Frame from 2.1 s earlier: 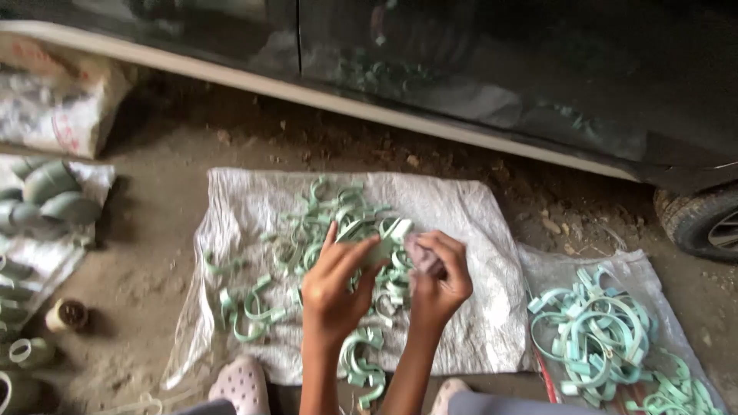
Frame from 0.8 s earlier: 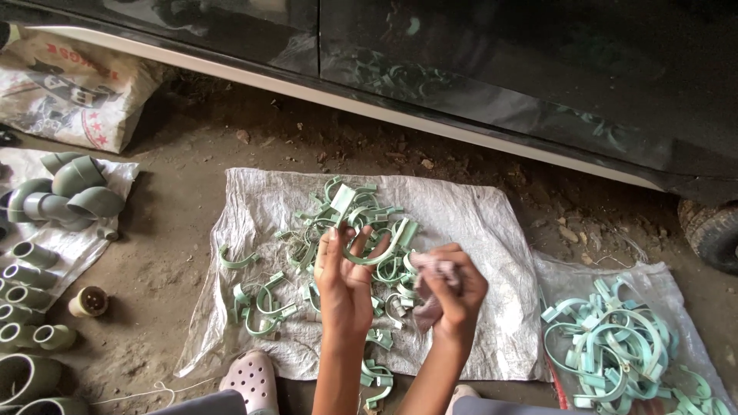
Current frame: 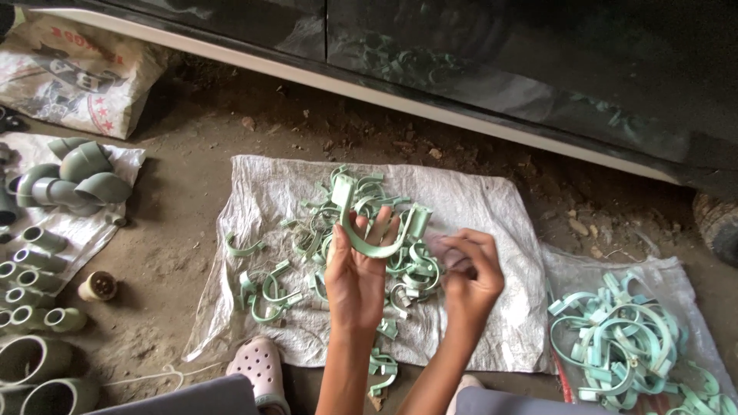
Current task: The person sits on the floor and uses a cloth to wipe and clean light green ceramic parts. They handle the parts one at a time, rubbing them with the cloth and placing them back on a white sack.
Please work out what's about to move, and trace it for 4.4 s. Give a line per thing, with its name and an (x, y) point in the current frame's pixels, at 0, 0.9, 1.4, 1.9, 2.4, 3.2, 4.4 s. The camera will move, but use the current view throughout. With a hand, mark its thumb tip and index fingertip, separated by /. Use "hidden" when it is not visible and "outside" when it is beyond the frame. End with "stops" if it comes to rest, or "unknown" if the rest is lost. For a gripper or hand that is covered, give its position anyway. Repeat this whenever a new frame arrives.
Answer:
pinkish cloth: (449, 254) (429, 249) (442, 256) (441, 258) (424, 270) (429, 256) (459, 254)
light green U-shaped clamp: (376, 234) (385, 230) (398, 239) (391, 232) (387, 229) (404, 225) (428, 221)
left hand: (337, 229)/(354, 216) (371, 234)/(368, 227) (375, 240)/(382, 234) (369, 233)/(378, 221) (363, 235)/(372, 217) (389, 240)/(397, 227) (410, 245)/(424, 245)
right hand: (448, 248)/(443, 244) (432, 246)/(436, 233) (440, 246)/(441, 234) (429, 246)/(426, 243) (408, 258)/(410, 250) (420, 242)/(425, 233) (458, 241)/(460, 227)

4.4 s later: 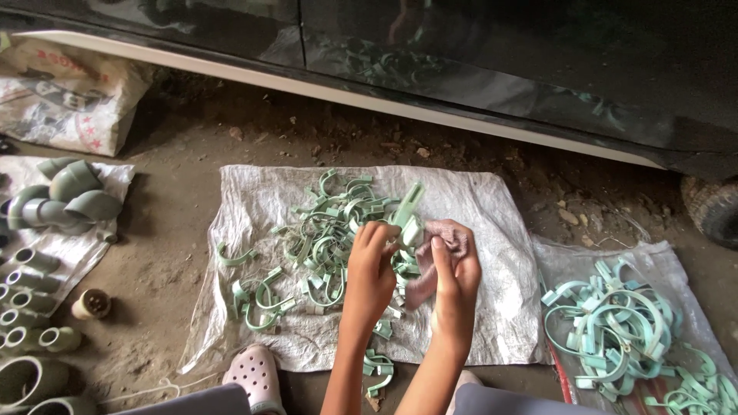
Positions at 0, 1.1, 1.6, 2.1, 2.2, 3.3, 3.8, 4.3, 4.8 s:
pinkish cloth: (436, 250) outside (566, 371) (429, 259) (422, 260) (724, 285) (462, 128) (502, 111) (434, 124)
light green U-shaped clamp: (406, 219) outside hidden hidden hidden hidden hidden hidden hidden
light green U-shaped clamp: hidden hidden hidden hidden hidden (483, 84) (451, 176) (466, 141) (401, 168)
left hand: (391, 244)/(403, 243) (582, 313)/(597, 292) (528, 278)/(534, 256) (369, 228)/(361, 206) (356, 226)/(349, 206) unknown
right hand: (434, 237)/(436, 223) outside (605, 353)/(590, 354) (413, 270)/(436, 253) (417, 273)/(427, 261) (448, 185)/(643, 146) (457, 138)/(449, 121) (473, 123)/(473, 127) (411, 136)/(415, 124)

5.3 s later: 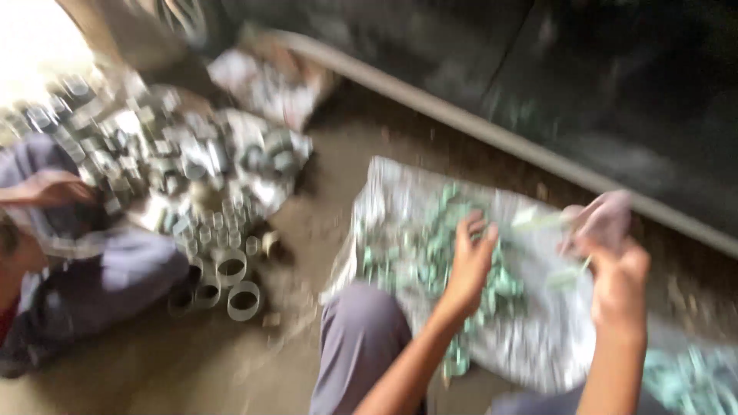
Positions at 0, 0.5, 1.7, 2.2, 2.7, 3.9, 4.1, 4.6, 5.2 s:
pinkish cloth: (602, 224) (576, 347) (532, 250) (538, 262) (513, 254) (515, 252) (517, 258) (513, 266) (508, 263)
light green U-shaped clamp: (556, 240) (530, 307) (489, 251) (501, 259) (489, 252) (478, 249) (485, 255) (486, 259) (482, 261)
left hand: (492, 233)/(482, 215) (542, 303)/(530, 334) (486, 264)/(475, 251) (498, 271)/(494, 258) (490, 264)/(489, 248) (476, 262)/(474, 246) (486, 268)/(485, 251) (484, 270)/(484, 256) (487, 271)/(488, 256)
right hand: (573, 241)/(574, 232) (541, 342)/(600, 329) (524, 265)/(536, 233) (536, 260)/(535, 257) (521, 241)/(512, 243) (524, 258)/(518, 242) (517, 257)/(512, 245) (504, 259)/(500, 250) (502, 261)/(499, 252)

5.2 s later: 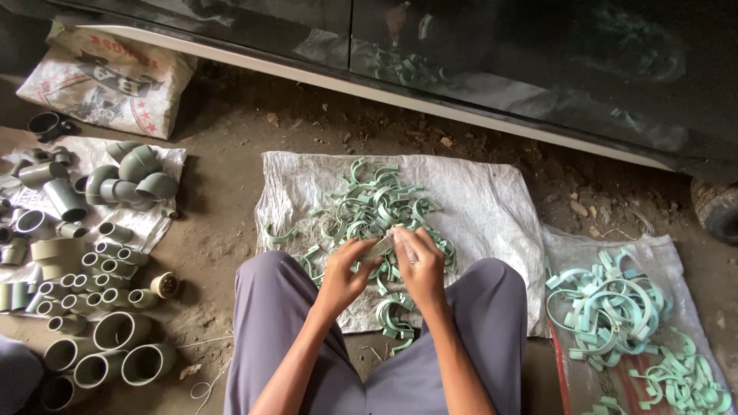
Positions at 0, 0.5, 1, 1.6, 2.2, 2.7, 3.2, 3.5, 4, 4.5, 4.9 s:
pinkish cloth: (402, 243) (406, 244) (415, 250) (451, 274) (451, 244) (427, 289) (412, 337) (435, 366) outside outside outside
light green U-shaped clamp: (376, 249) (378, 249) (385, 255) (403, 261) (344, 227) (378, 241) (305, 286) (312, 295) (329, 313) outside outside
left hand: (384, 259)/(381, 242) (387, 261)/(383, 243) (390, 268)/(390, 250) (394, 284)/(390, 261) (346, 245)/(341, 232) (376, 262)/(371, 248) (301, 311)/(298, 292) (303, 329)/(311, 308) (313, 350)/(329, 318) outside outside
right hand: (397, 242)/(390, 235) (396, 241)/(390, 236) (404, 244)/(398, 243) (461, 259)/(453, 255) (446, 229)/(442, 225) (430, 283)/(426, 277) (418, 328)/(406, 317) (445, 360)/(435, 343) outside outside outside

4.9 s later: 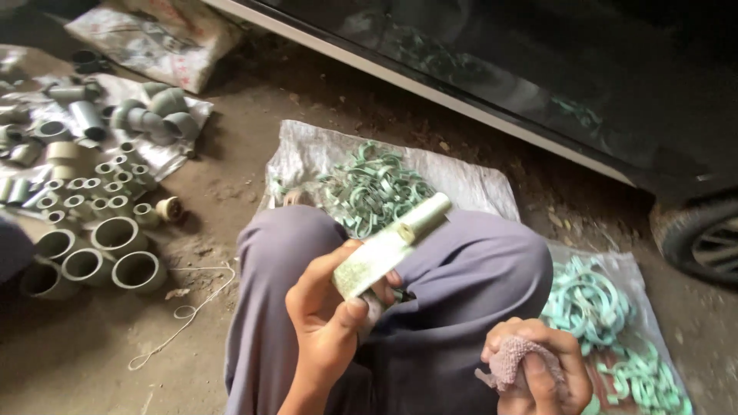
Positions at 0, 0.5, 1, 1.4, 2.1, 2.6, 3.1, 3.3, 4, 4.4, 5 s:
pinkish cloth: (521, 364) (509, 373) (491, 364) (449, 273) (415, 189) (404, 201) (403, 197) (417, 198) (407, 201) (417, 198) (433, 195)
light green U-shaped clamp: (384, 251) (423, 289) (401, 227) (403, 193) (396, 192) (394, 201) (393, 205) (400, 202) (395, 201) (396, 204) (410, 199)
left hand: (357, 308)/(359, 250) (390, 321)/(403, 284) (384, 250)/(386, 226) (396, 198)/(404, 196) (395, 199)/(398, 189) (394, 205)/(397, 196) (397, 207)/(399, 197) (400, 207)/(399, 197) (393, 205)/(396, 195) (399, 209)/(398, 198) (406, 203)/(408, 194)
right hand: (532, 357)/(519, 339) (512, 364)/(501, 347) (496, 353)/(491, 337) (456, 253)/(448, 249) (410, 185)/(408, 177) (412, 200)/(403, 192) (417, 194)/(404, 192) (422, 198)/(413, 191) (415, 200)/(403, 196) (417, 194)/(408, 189) (426, 188)/(424, 186)

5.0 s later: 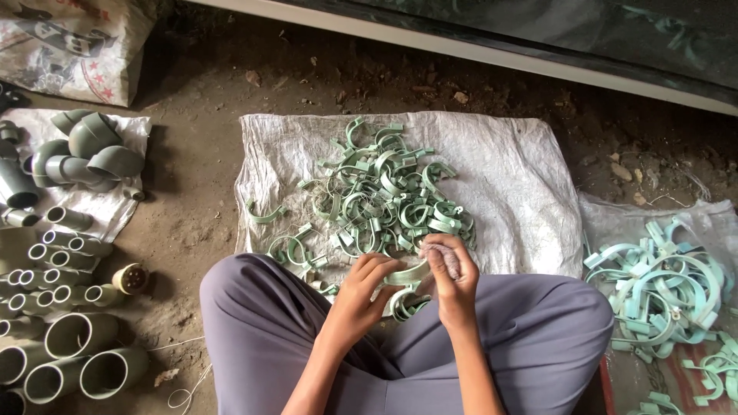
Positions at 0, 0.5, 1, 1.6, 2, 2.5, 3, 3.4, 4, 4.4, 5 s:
pinkish cloth: (443, 258) (443, 262) (433, 274) (433, 270) (417, 282) (415, 275) (426, 273) (423, 269) (431, 258) (411, 266) (391, 247)
light green U-shaped clamp: (407, 274) (403, 270) (400, 271) (399, 266) (395, 274) (396, 271) (398, 271) (392, 269) (405, 271) (390, 263) (391, 265)
left hand: (402, 285)/(403, 265) (394, 281)/(394, 269) (388, 279)/(392, 269) (389, 276)/(390, 267) (392, 280)/(395, 270) (394, 279)/(396, 267) (397, 280)/(398, 268) (392, 277)/(391, 265) (401, 286)/(397, 268) (386, 277)/(390, 296) (402, 292)/(393, 302)
right hand: (430, 251)/(428, 242) (427, 252)/(422, 248) (426, 260)/(414, 254) (438, 266)/(412, 257) (429, 267)/(404, 264) (425, 266)/(405, 266) (433, 260)/(417, 263) (420, 254)/(404, 258) (423, 242)/(420, 238) (413, 250)/(407, 234) (398, 257)/(382, 239)

